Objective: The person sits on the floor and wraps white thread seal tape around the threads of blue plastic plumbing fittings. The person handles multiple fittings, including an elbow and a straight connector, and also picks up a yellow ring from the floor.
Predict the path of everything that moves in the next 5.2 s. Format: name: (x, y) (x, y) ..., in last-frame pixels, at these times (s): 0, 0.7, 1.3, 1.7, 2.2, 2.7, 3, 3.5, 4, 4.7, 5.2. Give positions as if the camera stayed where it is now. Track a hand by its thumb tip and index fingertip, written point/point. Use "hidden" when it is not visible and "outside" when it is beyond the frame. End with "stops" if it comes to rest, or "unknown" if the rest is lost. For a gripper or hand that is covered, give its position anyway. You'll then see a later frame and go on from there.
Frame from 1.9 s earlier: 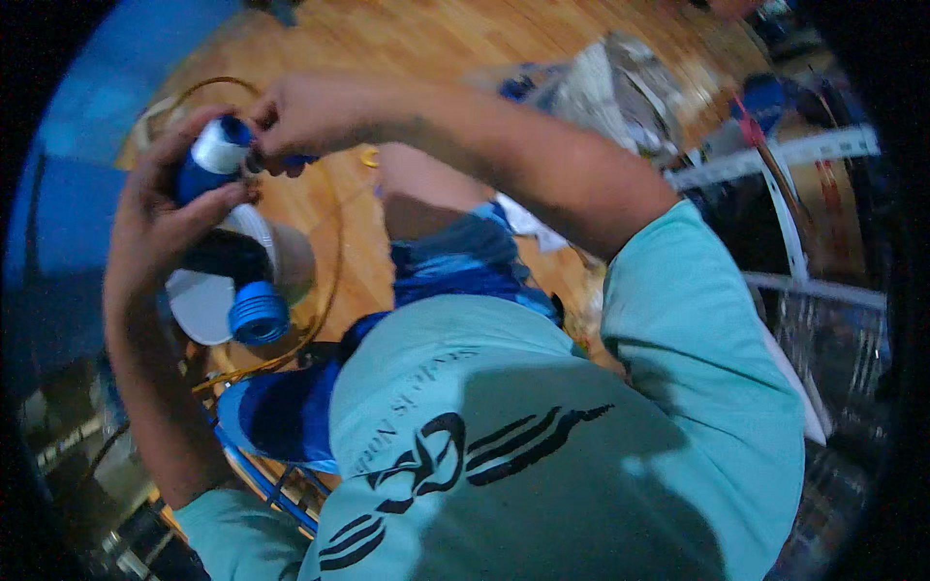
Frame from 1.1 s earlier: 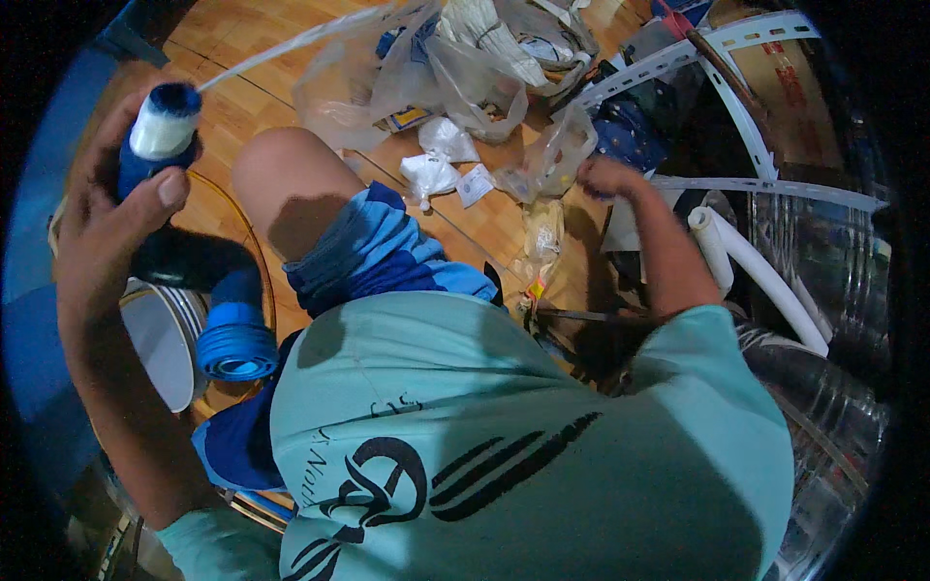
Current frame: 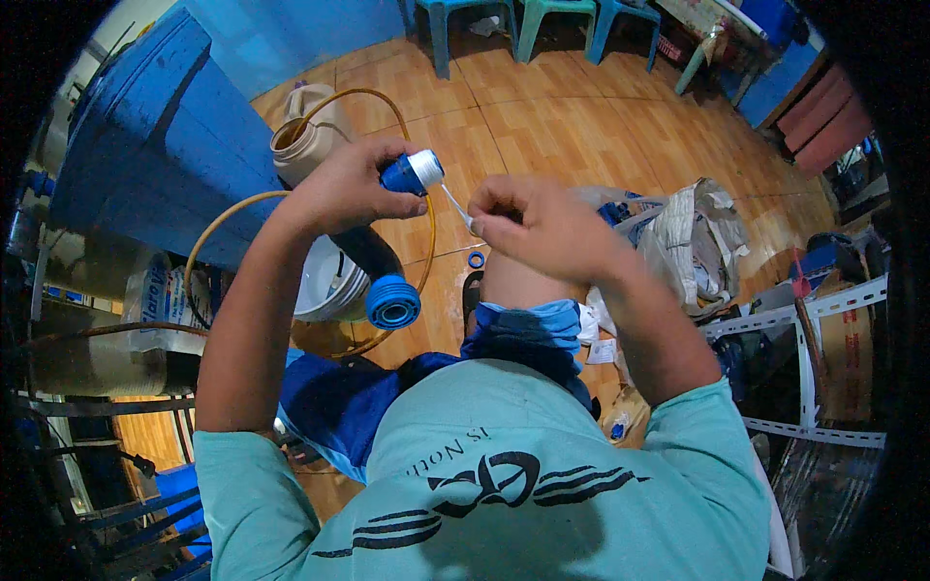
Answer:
blue plastic elbow pipe fitting: (366, 244) (375, 249) (300, 256) (305, 259) (372, 237) (382, 192) (375, 134) (407, 213) (412, 216) (403, 229) (395, 240)
blue spool of white thread seal tape: (477, 260) (477, 260) (477, 260) (477, 260) (477, 260) (477, 260) (477, 260) (477, 260) (477, 260) (473, 281) (473, 276)
left hand: (421, 209)/(422, 169) (405, 230)/(410, 166) (355, 210)/(386, 179) (362, 237)/(405, 172) (397, 211)/(397, 176) (366, 159)/(420, 177) (346, 137)/(380, 119) (373, 161)/(372, 132) (432, 192)/(415, 168) (416, 202)/(402, 192) (403, 218)/(391, 207)
right hand: (473, 222)/(478, 218) (422, 202)/(441, 215) (394, 160)/(357, 136) (410, 203)/(358, 161) (388, 139)/(397, 108) (398, 188)/(383, 164) (417, 115)/(428, 90) (462, 109)/(458, 128) (444, 156)/(447, 180) (473, 275)/(468, 270) (471, 279)/(467, 276)

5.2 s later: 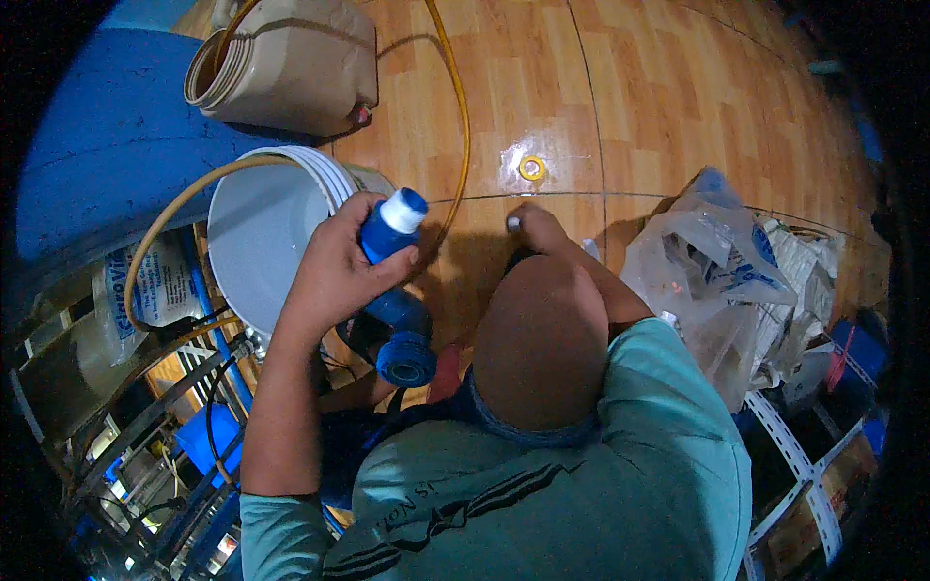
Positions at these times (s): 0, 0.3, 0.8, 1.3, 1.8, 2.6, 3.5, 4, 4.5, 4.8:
blue plastic elbow pipe fitting: (395, 298) (422, 268) (490, 379) (392, 481) (383, 512) (404, 518) (403, 475) (405, 464) (404, 469) (408, 472)
blue spool of white thread seal tape: (514, 224) (503, 157) (525, 352) (456, 516) (440, 520) (460, 523) (439, 455) (445, 491) (441, 453) (445, 456)
left hand: (409, 252)/(390, 214) (439, 222)/(400, 179) (492, 352)/(445, 285) (395, 491)/(336, 391) (381, 502)/(348, 473) (442, 518)/(425, 474) (419, 451)/(415, 402) (411, 426)/(426, 390) (420, 447)/(424, 377) (412, 450)/(420, 381)
right hand: (511, 231)/(507, 225) (507, 163)/(500, 152) (524, 379)/(542, 273) (436, 512)/(425, 498) (458, 513)/(461, 500) (469, 521)/(432, 496) (460, 461)/(411, 418) (466, 493)/(401, 460) (461, 453)/(420, 423) (468, 458)/(419, 428)

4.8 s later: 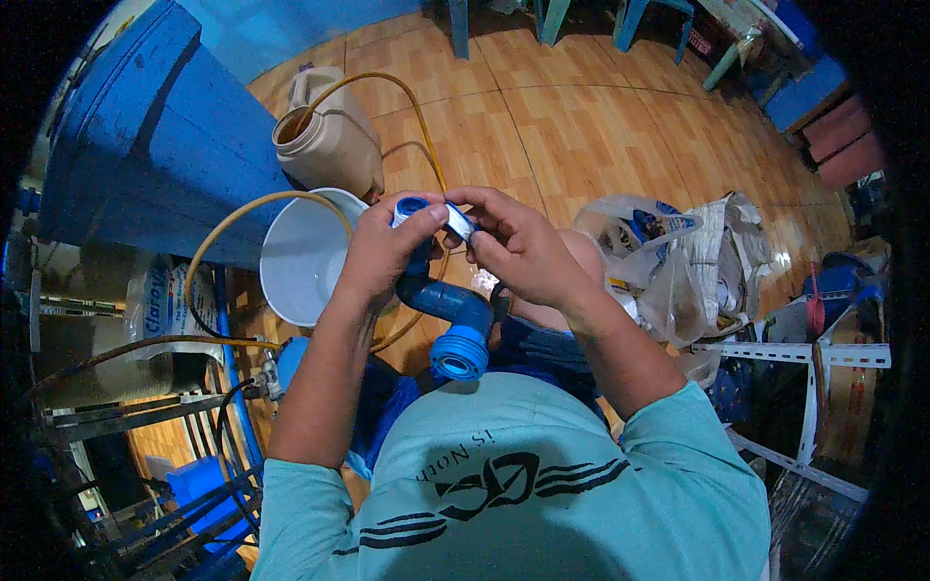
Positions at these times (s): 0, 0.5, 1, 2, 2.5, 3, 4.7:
blue plastic elbow pipe fitting: (433, 295) (434, 277) (450, 294) (474, 265) (484, 272) (490, 265) (470, 290)
blue spool of white thread seal tape: (459, 222) (467, 216) (476, 178) (499, 154) (491, 159) (502, 160) (512, 177)
left hand: (443, 210)/(443, 206) (448, 188)/(445, 198) (465, 208)/(462, 210) (469, 178)/(473, 185) (476, 178)/(482, 171) (484, 175)/(488, 182) (490, 209)/(479, 198)
right hand: (472, 240)/(446, 203) (464, 232)/(447, 188) (490, 176)/(481, 151) (525, 149)/(513, 128) (492, 184)/(487, 158) (525, 159)/(518, 138) (522, 177)/(517, 154)

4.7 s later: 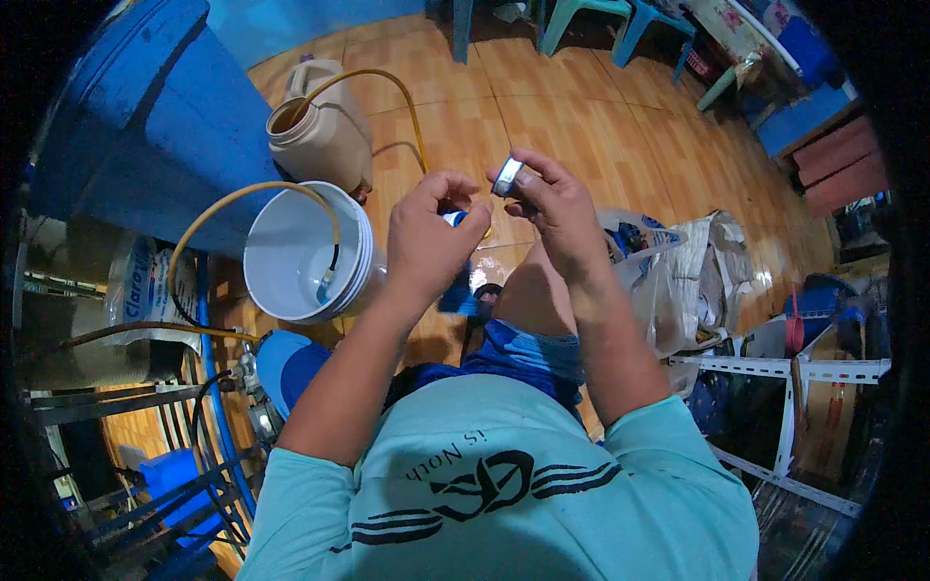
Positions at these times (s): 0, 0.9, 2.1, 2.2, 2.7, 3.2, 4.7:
blue plastic elbow pipe fitting: (458, 283) (455, 275) (478, 252) (478, 252) (469, 257) (392, 233) (457, 305)
blue spool of white thread seal tape: (507, 176) (506, 183) (511, 197) (510, 199) (508, 198) (509, 158) (534, 84)
left hand: (484, 205)/(474, 193) (505, 200)/(489, 167) (495, 186)/(492, 197) (493, 189)/(491, 198) (493, 193)/(489, 202) (500, 243)/(496, 234) (490, 234)/(484, 219)
right hand: (517, 176)/(513, 154) (519, 200)/(517, 147) (529, 203)/(527, 147) (528, 205)/(524, 149) (519, 222)/(507, 165) (503, 184)/(503, 132) (522, 138)/(539, 48)

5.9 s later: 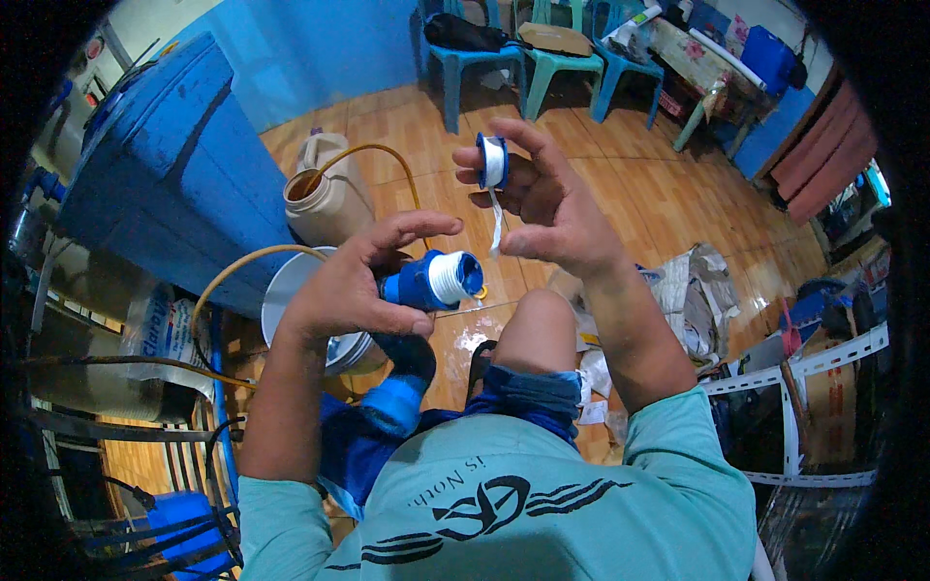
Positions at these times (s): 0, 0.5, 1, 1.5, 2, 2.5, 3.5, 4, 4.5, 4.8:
blue plastic elbow pipe fitting: (407, 334) (432, 336) (420, 337) (417, 245) (409, 252) (406, 258) (392, 273) (371, 297) (374, 304) (367, 308)
blue spool of white thread seal tape: (493, 161) (488, 147) (501, 91) (438, 116) (426, 102) (436, 145) (417, 150) (431, 252) (421, 175) (426, 280)
left hand: (431, 335)/(448, 222) (455, 363)/(484, 249) (443, 347)/(461, 277) (427, 245)/(429, 198) (419, 252)/(444, 205) (409, 259)/(429, 212) (406, 259)/(418, 218) (391, 273)/(408, 237) (396, 284)/(415, 249) (389, 286)/(409, 251)
right hand: (503, 248)/(494, 123) (551, 201)/(488, 107) (641, 86)/(494, 48) (540, 71)/(435, 78) (499, 52)/(422, 75) (457, 112)/(433, 125) (431, 142)/(392, 121) (431, 262)/(404, 196) (431, 181)/(411, 154) (437, 258)/(416, 237)

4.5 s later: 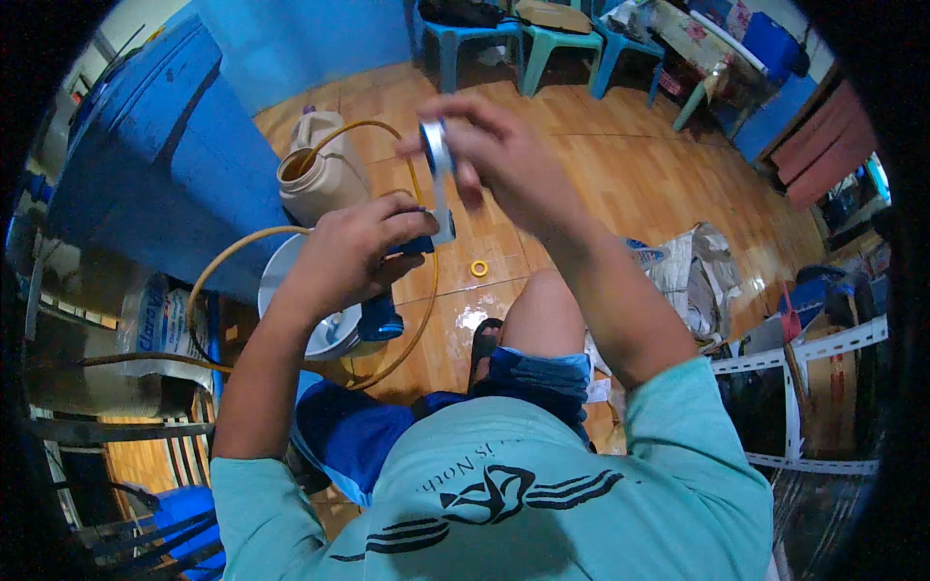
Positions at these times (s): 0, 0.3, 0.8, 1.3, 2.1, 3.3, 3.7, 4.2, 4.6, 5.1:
blue plastic elbow pipe fitting: (385, 283) (377, 287) (370, 278) (378, 265) (374, 269) (363, 272) (369, 278) (375, 288) (381, 291) (404, 297)
blue spool of white thread seal tape: (436, 147) (443, 257) (448, 274) (459, 272) (444, 193) (437, 272) (438, 256) (437, 223) (435, 232) (438, 239)
left hand: (408, 261)/(429, 224) (400, 264)/(421, 227) (400, 256)/(406, 212) (406, 237)/(412, 167) (408, 241)/(418, 189) (393, 243)/(404, 192) (401, 248)/(414, 197) (399, 264)/(411, 215) (407, 266)/(417, 217) (424, 277)/(428, 236)
right hand: (449, 153)/(425, 125) (456, 234)/(431, 212) (456, 294)/(451, 246) (460, 290)/(452, 250) (455, 208)/(428, 154) (439, 282)/(431, 257) (440, 257)/(427, 237) (441, 222)/(428, 210) (436, 245)/(421, 222) (443, 243)/(427, 230)

